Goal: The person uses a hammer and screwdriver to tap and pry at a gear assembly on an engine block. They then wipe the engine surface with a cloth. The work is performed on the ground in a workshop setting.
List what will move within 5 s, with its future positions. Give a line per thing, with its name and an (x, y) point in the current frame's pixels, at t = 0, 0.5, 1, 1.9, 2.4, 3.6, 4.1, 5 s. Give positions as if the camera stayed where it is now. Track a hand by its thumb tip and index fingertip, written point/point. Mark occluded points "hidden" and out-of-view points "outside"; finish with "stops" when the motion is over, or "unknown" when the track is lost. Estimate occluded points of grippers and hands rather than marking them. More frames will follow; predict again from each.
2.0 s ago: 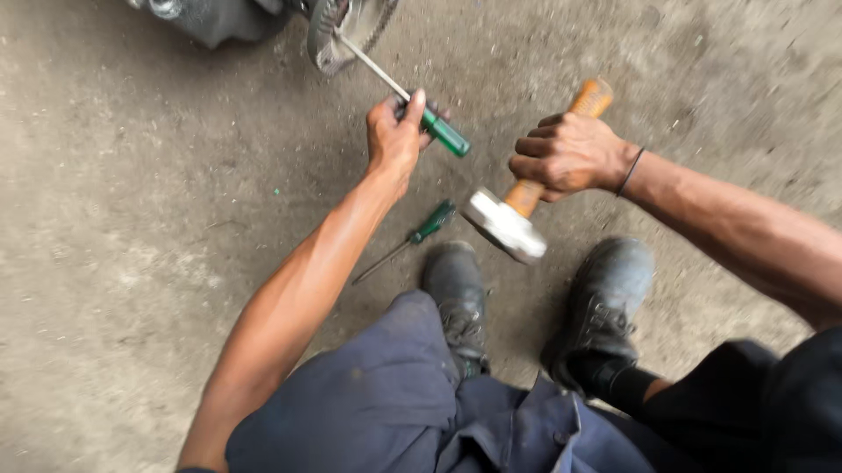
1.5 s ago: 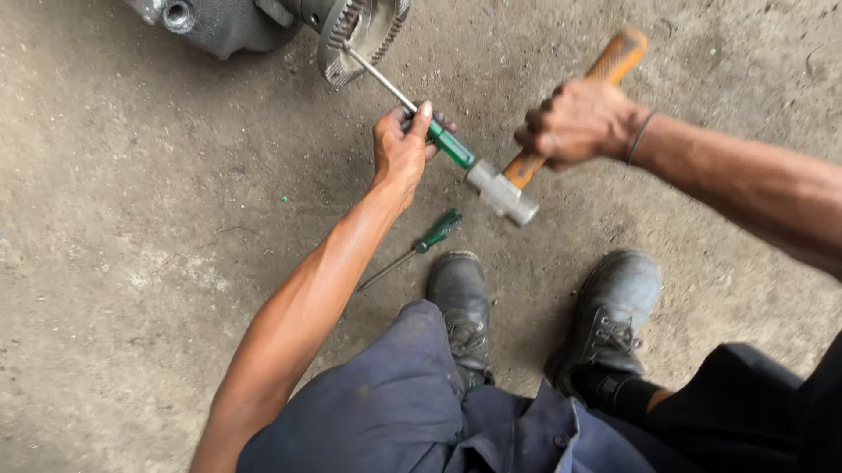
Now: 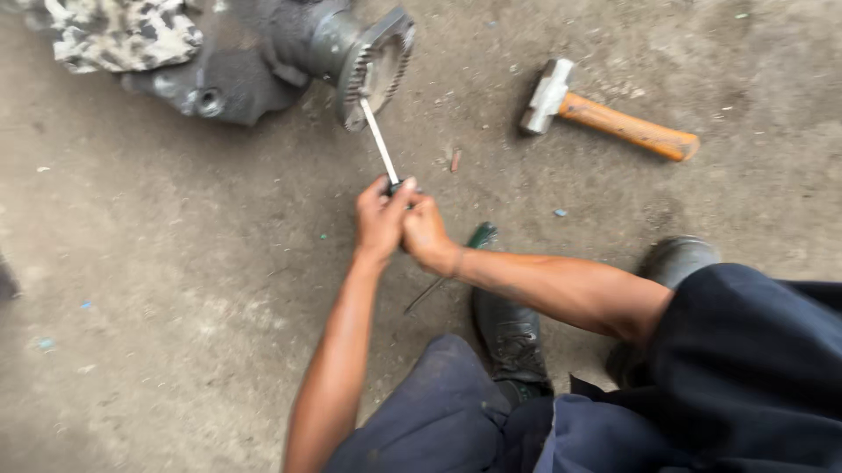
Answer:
large green-handled flat screwdriver: (391, 171) (388, 159) (389, 168) (402, 155) (412, 154) (402, 159) (447, 72) (467, 54)
left hand: (411, 178)/(412, 184) (401, 161)/(407, 177) (418, 200)/(400, 187) (428, 204)/(389, 169) (432, 192)/(401, 176) (425, 197)/(408, 188) (390, 180)/(379, 176) (348, 130)/(334, 117)
right hand: (393, 206)/(385, 209) (396, 185)/(390, 199) (384, 204)/(385, 208) (389, 184)/(389, 199) (394, 163)/(398, 184) (399, 183)/(415, 179) (456, 79)/(458, 61) (480, 54)/(482, 45)

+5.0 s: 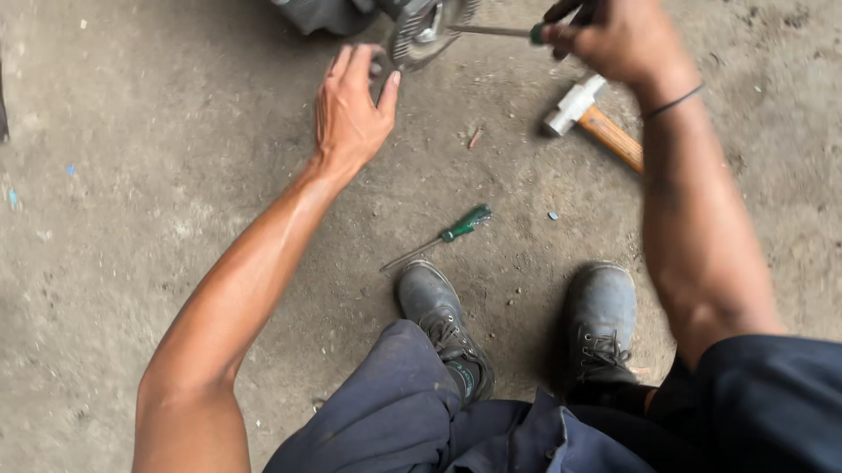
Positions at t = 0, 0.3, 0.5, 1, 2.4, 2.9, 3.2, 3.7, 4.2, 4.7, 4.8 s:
large green-handled flat screwdriver: (526, 33) (484, 66) (482, 75) (486, 79) (575, 70) (578, 57) (578, 57) (578, 57) (602, 56) (449, 194) (452, 207)
small green-handled screwdriver: (438, 239) (438, 239) (438, 239) (438, 239) (438, 239) (438, 239) (438, 239) (438, 239) (438, 239) (438, 239) (441, 210)
left hand: (395, 83)/(384, 65) (417, 63)/(410, 45) (402, 52)/(393, 43) (397, 45)/(388, 41) (447, 139)/(440, 147) (450, 159)/(435, 159) (449, 164)/(435, 163) (438, 175)/(416, 164) (450, 185)/(439, 177) (421, 247)/(409, 233) (421, 246)/(410, 232)
right hand: (546, 38)/(548, 28) (510, 79)/(507, 81) (512, 86)/(508, 87) (515, 91)/(513, 92) (574, 91)/(566, 87) outside (586, 16)/(583, 20) (475, 159)/(473, 131) (592, 60)/(598, 58) (443, 207)/(433, 197) (453, 225)/(437, 209)

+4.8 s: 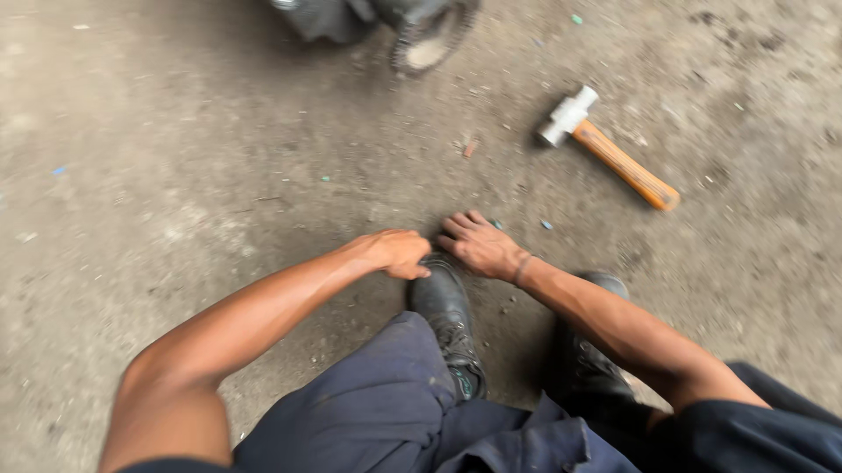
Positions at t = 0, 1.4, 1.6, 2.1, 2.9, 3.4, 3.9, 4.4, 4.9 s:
small sledge hammer with orange wooden handle: (608, 152) (608, 152) (568, 137) (568, 154) (584, 141) (582, 195) (369, 233) (244, 151) (244, 151)
large green-handled flat screwdriver: (454, 240) (321, 184) (242, 153) (250, 176) (250, 176) (250, 176) (250, 176) (250, 176) (232, 193)
small green-handled screwdriver: (449, 246) (324, 186) (247, 153) (224, 154) (190, 156) stops
black-and-white patterned cloth: outside outside outside outside (164, 83) (166, 218) (244, 312) (239, 322) (268, 424)
left hand: (423, 278)/(411, 263) (326, 178)/(322, 178) (245, 148)/(224, 144) (206, 16)/outside (90, 48)/(72, 35) (180, 189)/(156, 194) (260, 299)/(262, 295) (256, 318)/(261, 314) (276, 445)/(266, 449)
right hand: (456, 258)/(440, 242) (474, 145)/(480, 119) (537, 111)/(548, 102) (531, 143)/(546, 118) (545, 145)/(559, 104) (565, 194)/(584, 185) (345, 224)/(357, 226) (283, 235)/(277, 219) (241, 210)/(228, 208)

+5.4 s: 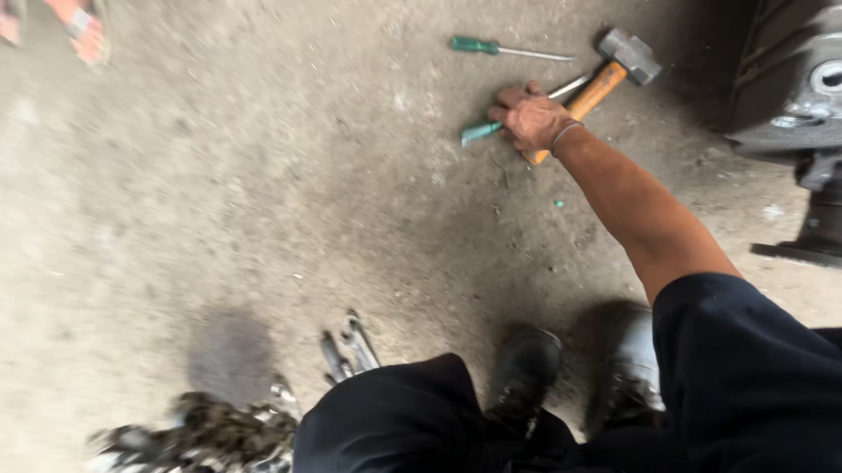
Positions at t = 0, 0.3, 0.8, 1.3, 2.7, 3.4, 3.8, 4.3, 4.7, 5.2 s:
large green-handled flat screwdriver: (526, 110) (530, 77) (504, 74) (546, 120) (443, 100) (391, 159) (368, 205) (360, 246) (347, 270) (341, 262)
black-and-white patterned cloth: (204, 434) (271, 381) (441, 303) (506, 268) (423, 316) (315, 271) (311, 278) (323, 291) (306, 296) (330, 286)
left hand: (266, 403)/(243, 400) (314, 369)/(272, 343) (441, 319)/(413, 290) (502, 287)/(480, 228) (419, 319)/(386, 271) (282, 243)/(244, 204) (239, 252)/(246, 197) (234, 263)/(268, 228) (194, 273)/(247, 238) (311, 245)/(307, 235)
right hand: (512, 137)/(499, 120) (501, 84)/(497, 63) (520, 74)/(524, 57) (327, 90)/(329, 77) (458, 124)/(465, 132) (417, 170)/(419, 160) (395, 210)/(399, 198) (393, 226)/(396, 216) (380, 246)/(381, 243) (380, 250)/(385, 256)

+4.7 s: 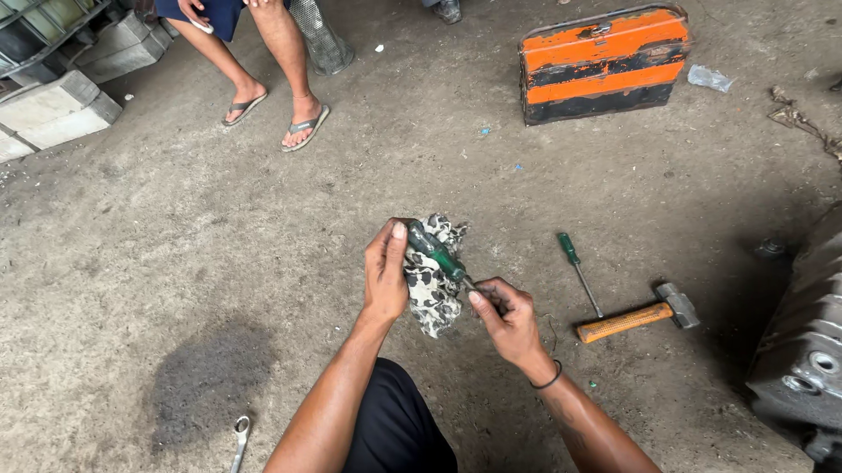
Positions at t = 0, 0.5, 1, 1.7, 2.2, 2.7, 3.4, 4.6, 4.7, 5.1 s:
large green-handled flat screwdriver: (463, 279) (476, 272) (463, 261) (510, 226) (619, 186) (572, 210) (473, 269) (492, 295) (489, 288) (626, 255)
black-and-white patterned cloth: (433, 279) (441, 288) (435, 283) (439, 301) (438, 307) (444, 296) stops
left hand: (397, 230)/(417, 238) (450, 258)/(443, 257) (435, 246)/(427, 246) (453, 265)/(444, 257) (458, 273)/(434, 247) (446, 257)/(443, 253) (454, 265)/(446, 270) (461, 286)/(450, 274) (456, 275)/(442, 269) (451, 263)/(438, 267)
right hand: (474, 295)/(473, 296) (474, 295)/(471, 306) (471, 299)/(459, 309) (506, 278)/(486, 293) (544, 255)/(516, 270) (515, 272)/(494, 289) (456, 308)/(455, 327) (448, 327)/(453, 331) (456, 316)/(459, 323) (600, 291)/(610, 295)

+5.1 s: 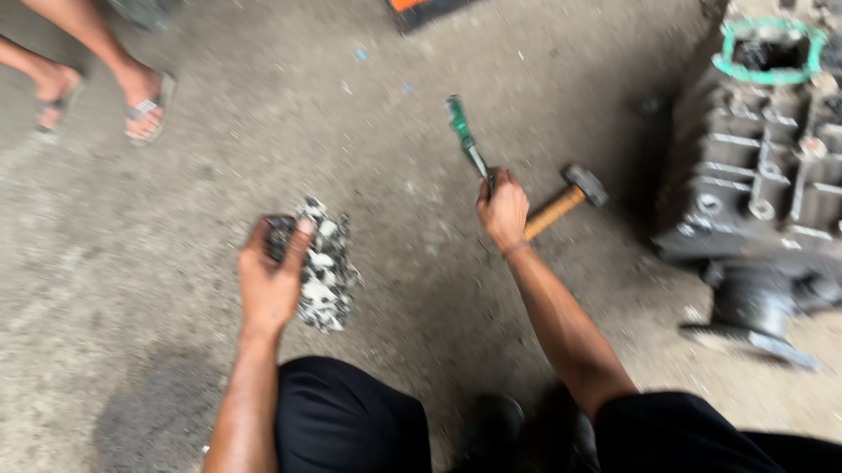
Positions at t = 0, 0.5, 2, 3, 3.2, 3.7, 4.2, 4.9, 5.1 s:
small sledge hammer with orange wooden handle: (555, 210) (556, 211) hidden (518, 158) stops
large green-handled flat screwdriver: (474, 151) (515, 105) stops
black-and-white patterned cloth: (320, 265) (342, 271) (396, 203) (413, 238) (398, 223) (423, 177) (479, 181) hidden hidden
left hand: (308, 222)/(299, 231) (331, 231)/(320, 236) (404, 215)/(402, 187) (339, 233)/(364, 222) (366, 219)/(370, 192) (431, 176)/(393, 160) (427, 190)/(438, 197) outside unknown
right hand: (481, 187)/(490, 188) (504, 234)/(515, 222) (431, 180)/(409, 169) (383, 244)/(386, 215) (450, 177)/(467, 139) (458, 163)/(405, 175) (530, 157)/(473, 168) unknown

